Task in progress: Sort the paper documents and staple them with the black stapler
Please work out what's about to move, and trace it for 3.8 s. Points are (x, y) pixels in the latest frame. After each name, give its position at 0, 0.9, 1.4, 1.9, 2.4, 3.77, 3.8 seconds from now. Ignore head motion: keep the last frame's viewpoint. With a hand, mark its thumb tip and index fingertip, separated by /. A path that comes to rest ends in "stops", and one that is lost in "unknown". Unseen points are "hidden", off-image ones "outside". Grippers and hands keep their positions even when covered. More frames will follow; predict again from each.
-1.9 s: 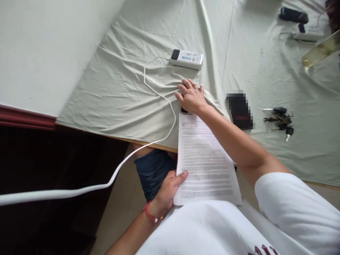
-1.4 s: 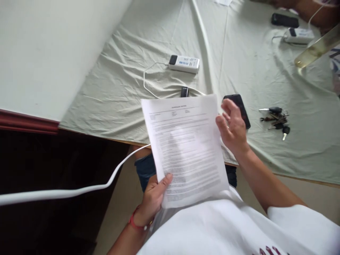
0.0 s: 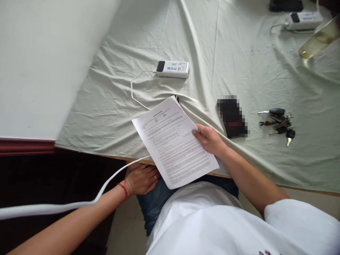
left hand: (157, 179)/(162, 175) (154, 185)/(160, 182) (153, 187)/(159, 182) (154, 184)/(159, 178) stops
right hand: (193, 130)/(194, 136) (192, 130)/(195, 132) (196, 128)/(195, 131) (199, 124)/(198, 128) (197, 127)/(195, 130) (194, 129)/(193, 128) (194, 129)/(192, 129)

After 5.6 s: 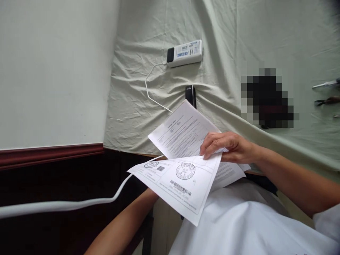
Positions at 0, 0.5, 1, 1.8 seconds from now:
stack of printed paper documents: (191, 152) (192, 150) (197, 149) (200, 150)
right hand: (212, 161)/(205, 162) (211, 148)/(203, 154) (210, 144)/(204, 145) (210, 133)/(206, 135)

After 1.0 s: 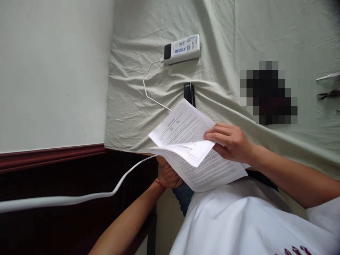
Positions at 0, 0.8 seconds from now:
right hand: (210, 142)/(204, 143) (210, 131)/(205, 133)

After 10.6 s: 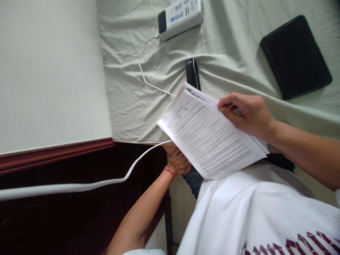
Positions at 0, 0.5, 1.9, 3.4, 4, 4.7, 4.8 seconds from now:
stack of printed paper documents: (211, 135) (212, 135) (211, 134) (212, 116) (212, 133) (211, 113) (211, 113)
right hand: (219, 109)/(216, 111) (218, 109)/(217, 110) (221, 108)/(220, 111) (239, 87)/(229, 92) (220, 107)/(225, 112) (239, 90)/(234, 91) (241, 89)/(236, 90)

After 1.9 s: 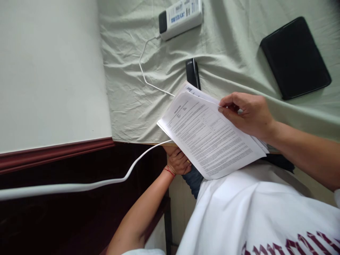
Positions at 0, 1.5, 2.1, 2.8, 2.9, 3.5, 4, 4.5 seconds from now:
stack of printed paper documents: (211, 134) (212, 116) (212, 133) (211, 113) stops
right hand: (221, 109)/(220, 112) (239, 88)/(229, 93) (220, 107)/(225, 112) (239, 91)/(234, 92) (241, 90)/(236, 90) (241, 89)/(239, 92) (239, 91)/(238, 94) (236, 92)/(238, 96)

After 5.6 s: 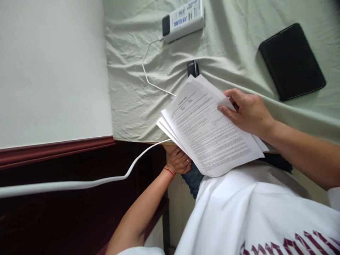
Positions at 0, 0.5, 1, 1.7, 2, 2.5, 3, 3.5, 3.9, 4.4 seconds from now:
right hand: (220, 108)/(222, 102) (221, 107)/(223, 110) (223, 104)/(224, 104) (225, 103)/(221, 104) (228, 100)/(224, 100) (222, 105)/(223, 109) (219, 111)/(220, 113) (224, 105)/(220, 107) (217, 125)/(213, 128) (217, 112)/(213, 114)

